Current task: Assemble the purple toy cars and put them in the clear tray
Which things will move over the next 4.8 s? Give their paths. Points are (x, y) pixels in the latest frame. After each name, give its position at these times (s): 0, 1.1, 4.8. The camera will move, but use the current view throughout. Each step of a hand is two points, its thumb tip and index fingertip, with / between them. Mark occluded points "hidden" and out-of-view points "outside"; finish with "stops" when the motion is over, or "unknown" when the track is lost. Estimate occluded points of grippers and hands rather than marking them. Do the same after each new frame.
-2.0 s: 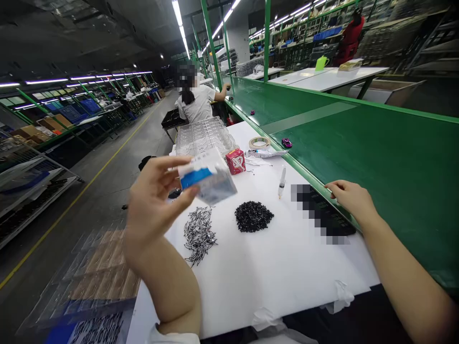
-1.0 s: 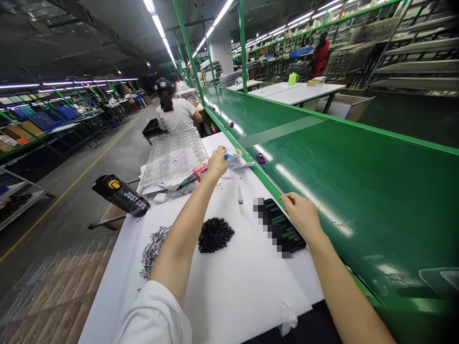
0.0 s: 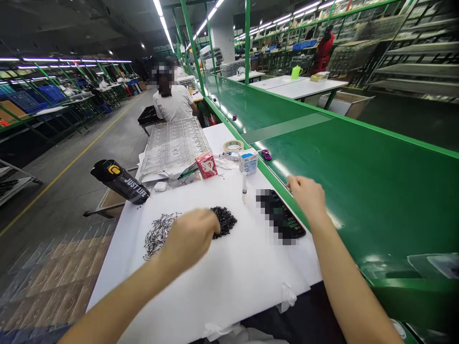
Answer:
purple toy car: (266, 155) (268, 208) (211, 268)
left hand: (211, 221)/(219, 230) (202, 268)/(210, 267) (205, 276)/(212, 263)
right hand: (291, 176)/(287, 187) (261, 192)/(261, 190) unknown

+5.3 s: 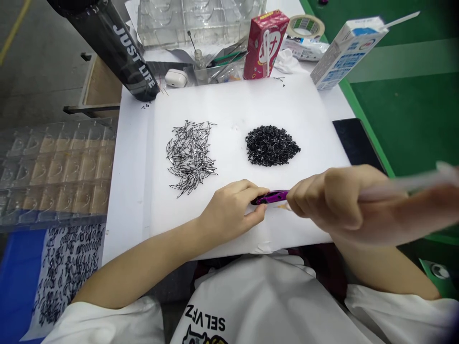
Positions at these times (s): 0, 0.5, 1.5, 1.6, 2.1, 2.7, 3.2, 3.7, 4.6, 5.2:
glue syringe: (362, 194) (353, 98) stops
purple toy car: (271, 198) (271, 196) (272, 195) (269, 195) (268, 195) (271, 194) (280, 207) (272, 206) stops
thin black window trim piece: hidden hidden hidden hidden hidden hidden hidden hidden (279, 269) (334, 247)
left hand: (262, 203)/(270, 192) (262, 203)/(270, 192) (261, 202)/(268, 190) (262, 203)/(268, 189) (262, 203)/(269, 191) (261, 203)/(268, 190) (257, 217)/(270, 210) (249, 262)/(241, 251) (286, 278)/(275, 278) (241, 269)/(247, 264)

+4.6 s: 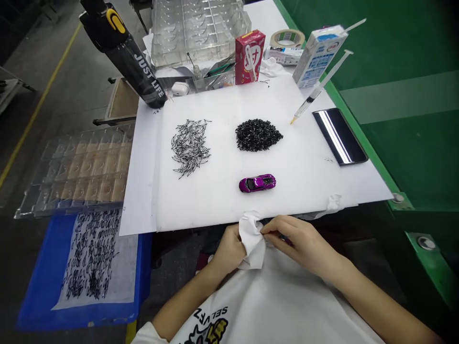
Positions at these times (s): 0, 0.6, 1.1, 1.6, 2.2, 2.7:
thin black window trim piece: (261, 232) (299, 204) (257, 172) (258, 171) hidden hidden
left hand: (267, 239)/(259, 243) (227, 230)/(234, 228) (246, 185)/(247, 169) (251, 172)/(255, 172) (244, 177)/(250, 179) (246, 179)/(252, 181)
right hand: (269, 234)/(262, 236) (308, 205)/(303, 204) (267, 170)/(265, 172) (265, 172)/(261, 173) (272, 168)/(264, 161) (270, 170)/(263, 163)

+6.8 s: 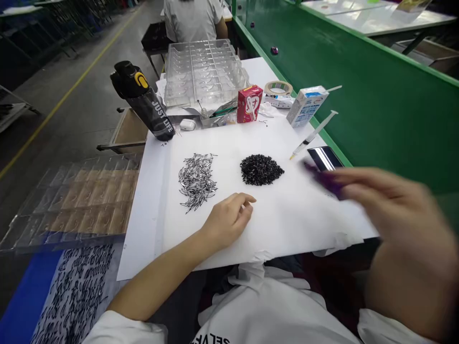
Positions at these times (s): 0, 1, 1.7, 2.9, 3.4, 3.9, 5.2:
glue syringe: (312, 136) (307, 186) (307, 199) (311, 211) (309, 197) (308, 183) (312, 135)
purple toy car: (326, 181) (261, 212) (258, 212) (262, 211) stops
left hand: (248, 207)/(255, 204) (252, 218)/(256, 210) stops
right hand: (316, 200)/(300, 195) (309, 179)/(302, 184) (300, 190)/(307, 214) (312, 205)/(313, 224) unknown

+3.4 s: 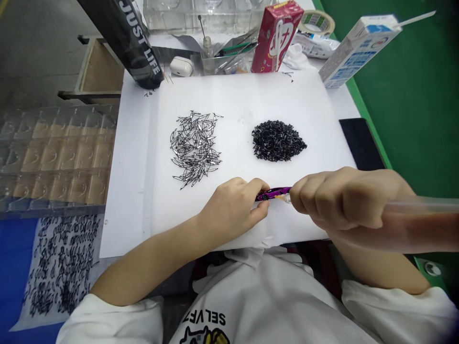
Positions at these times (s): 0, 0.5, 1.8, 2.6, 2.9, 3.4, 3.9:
glue syringe: (379, 185) (381, 164) (362, 94) stops

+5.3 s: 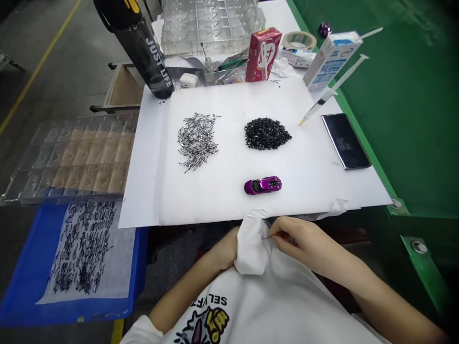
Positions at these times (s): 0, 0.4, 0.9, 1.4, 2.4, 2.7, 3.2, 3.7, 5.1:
thin black window trim piece: (267, 237) (263, 230) (298, 193) (264, 171) hidden hidden hidden hidden hidden
left hand: (268, 244)/(261, 240) (274, 235)/(270, 237) (245, 207)/(248, 199) (254, 183)/(259, 167) (253, 180)/(257, 180) (253, 179)/(259, 180) (255, 186)/(256, 178) (249, 188)/(256, 178) unknown
right hand: (274, 235)/(274, 243) (271, 233)/(263, 235) (310, 193)/(306, 194) (273, 171)/(269, 175) (282, 173)/(278, 168) (284, 176)/(279, 170) (274, 184)/(269, 174) (268, 187)/(262, 175) unknown

